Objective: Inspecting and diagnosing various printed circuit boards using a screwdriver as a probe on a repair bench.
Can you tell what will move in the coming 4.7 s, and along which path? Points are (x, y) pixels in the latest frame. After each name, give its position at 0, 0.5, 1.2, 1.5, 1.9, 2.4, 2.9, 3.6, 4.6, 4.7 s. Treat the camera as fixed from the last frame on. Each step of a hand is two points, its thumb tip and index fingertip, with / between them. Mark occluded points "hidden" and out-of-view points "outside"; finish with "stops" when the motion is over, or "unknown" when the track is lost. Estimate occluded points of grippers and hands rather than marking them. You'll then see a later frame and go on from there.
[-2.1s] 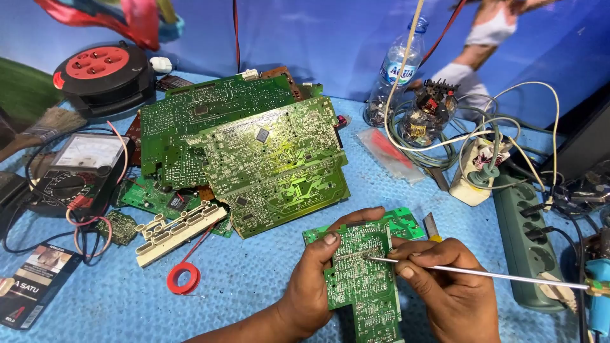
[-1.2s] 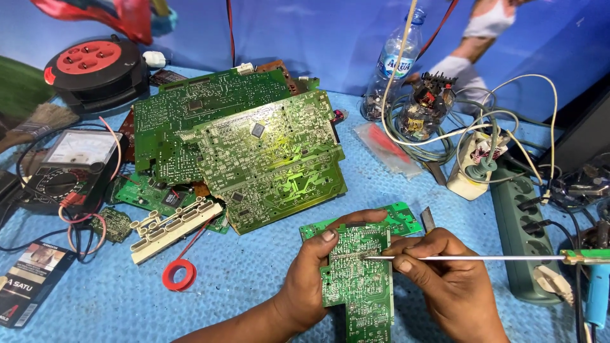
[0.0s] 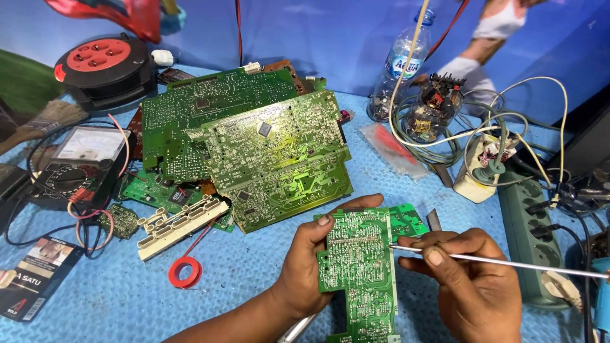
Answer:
small notched green circuit board: (364, 279) (364, 282) (365, 283) (366, 282) (368, 283) (368, 285) (369, 285) (366, 283) (369, 287) (372, 289)
long screwdriver with green handle: (529, 266) (530, 269) (532, 277) (533, 279) (533, 279) (526, 270) (522, 268) (520, 268) (510, 268) (505, 269)
left hand: (329, 218)/(377, 200) (339, 225)/(384, 206) (338, 226)/(384, 205) (337, 225)/(384, 205) (333, 224)/(385, 207) (333, 224)/(386, 208) (334, 224)/(384, 208) (335, 223)/(383, 207) (339, 228)/(388, 211) (340, 228)/(390, 213)
right hand: (431, 254)/(444, 254) (426, 254)/(439, 253) (423, 259)/(440, 257) (422, 260)/(439, 259) (425, 256)/(442, 256) (428, 256)/(445, 257) (427, 253)/(442, 253) (425, 255)/(441, 255) (409, 264)/(426, 258) (407, 264)/(423, 259)

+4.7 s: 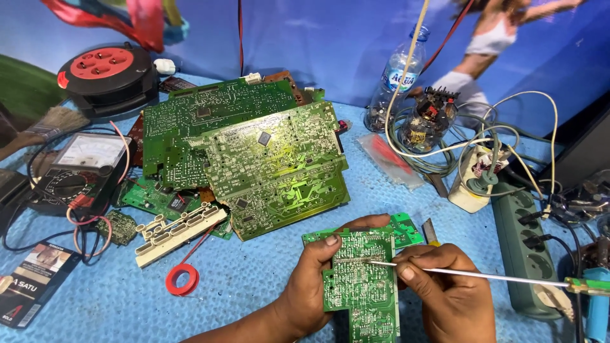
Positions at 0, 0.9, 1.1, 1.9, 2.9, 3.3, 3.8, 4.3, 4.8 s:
small notched green circuit board: (368, 296) (369, 297) (369, 297) (369, 297) (369, 284) (379, 286) (363, 258) (343, 241) (348, 252)
long screwdriver with green handle: (498, 277) (509, 276) (503, 274) (515, 272) (490, 301) (487, 307) (512, 297) (397, 226) (419, 213)
left hand: (337, 236)/(385, 222) (339, 236)/(386, 222) (337, 239)/(386, 223) (337, 235)/(384, 219) (341, 234)/(378, 207) (356, 239)/(379, 212) (360, 233)/(356, 217) (339, 225)/(336, 205) (345, 238)/(348, 218)
right hand: (403, 272)/(418, 267) (412, 271)/(427, 267) (408, 272)/(425, 268) (419, 268)/(434, 264) (420, 255)/(416, 229) (404, 266)/(409, 237) (460, 235)/(430, 247) (422, 256)/(407, 246) (439, 242)/(420, 239)

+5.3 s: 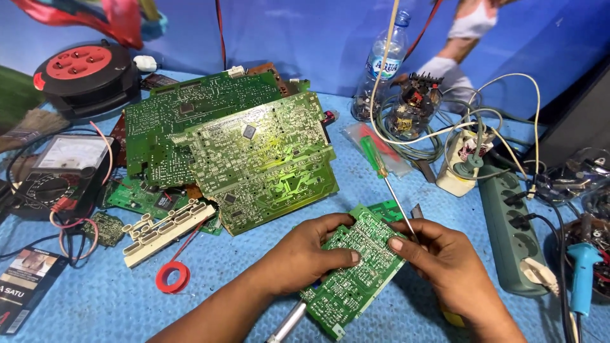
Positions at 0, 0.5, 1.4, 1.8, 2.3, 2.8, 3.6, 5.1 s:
small notched green circuit board: (356, 272) (361, 273) (365, 274) (367, 274) (366, 272) (369, 275) (374, 284) (360, 284)
long screwdriver with green handle: (393, 193) (387, 203) (385, 213) (382, 205) (381, 201) (379, 202) (387, 205) (386, 195)
left hand: (357, 256)/(356, 222) (359, 251)/(367, 240) (367, 249)/(362, 250) (353, 259)/(323, 255) unknown
right hand: (392, 244)/(387, 229) (393, 247)/(391, 229) (393, 250)/(392, 234) (393, 243)/(393, 229) (392, 239)/(393, 225) (390, 238)/(390, 227) (394, 243)/(390, 229) (381, 256)/(379, 234)

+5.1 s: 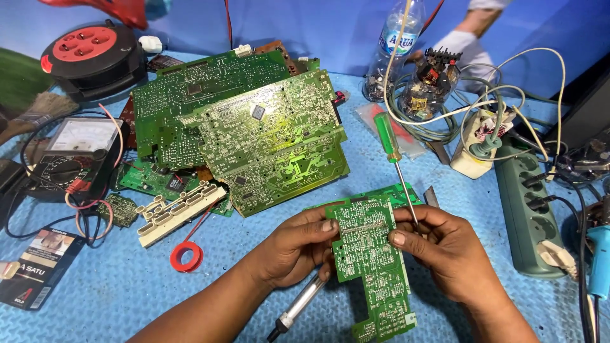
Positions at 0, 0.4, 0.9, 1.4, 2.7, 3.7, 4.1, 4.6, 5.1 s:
small notched green circuit board: (373, 267) (366, 268) (351, 262) (353, 263) (357, 254) (360, 243) stops
long screwdriver with green handle: (400, 177) (393, 181) (393, 186) (392, 182) (502, 149) (479, 244) (464, 241) (473, 239) (467, 244)
left hand: (336, 229)/(356, 216) (329, 205)/(367, 204) (323, 191)/(365, 205) (324, 191)/(368, 204) (341, 230)/(339, 225) (348, 233)/(351, 210) stops
right hand: (394, 239)/(392, 217) (390, 244)/(390, 226) (386, 247)/(391, 235) (388, 242)/(388, 228) (456, 217)/(442, 193) (399, 228)/(393, 215) (379, 238)/(390, 230) (379, 231)/(377, 221) (375, 232)/(387, 230)

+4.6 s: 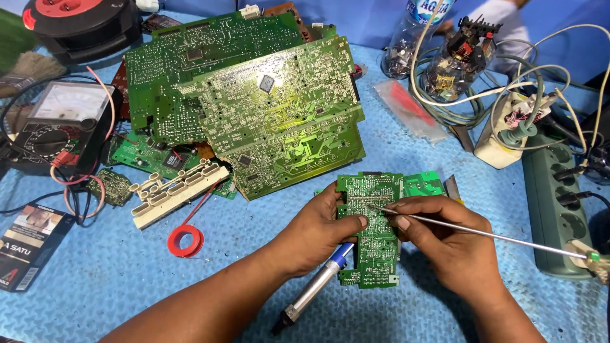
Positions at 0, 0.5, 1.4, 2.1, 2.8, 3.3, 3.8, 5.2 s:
long screwdriver with green handle: (510, 240) (502, 244) (501, 245) (500, 255) (493, 252) (498, 244) (494, 240) (509, 247)
left hand: (366, 220)/(370, 196) (366, 220)/(370, 197) (363, 219)/(367, 195) (353, 217)/(363, 175) (353, 214)/(361, 188) (354, 214)/(362, 190) (355, 216)/(363, 190) (361, 224)/(371, 191)
right hand: (398, 223)/(397, 213) (394, 225)/(408, 223) (398, 228)/(413, 226) (392, 230)/(395, 226) (391, 232)/(391, 230) (389, 231)/(393, 226) (390, 232)/(395, 227) (399, 233)/(401, 232)

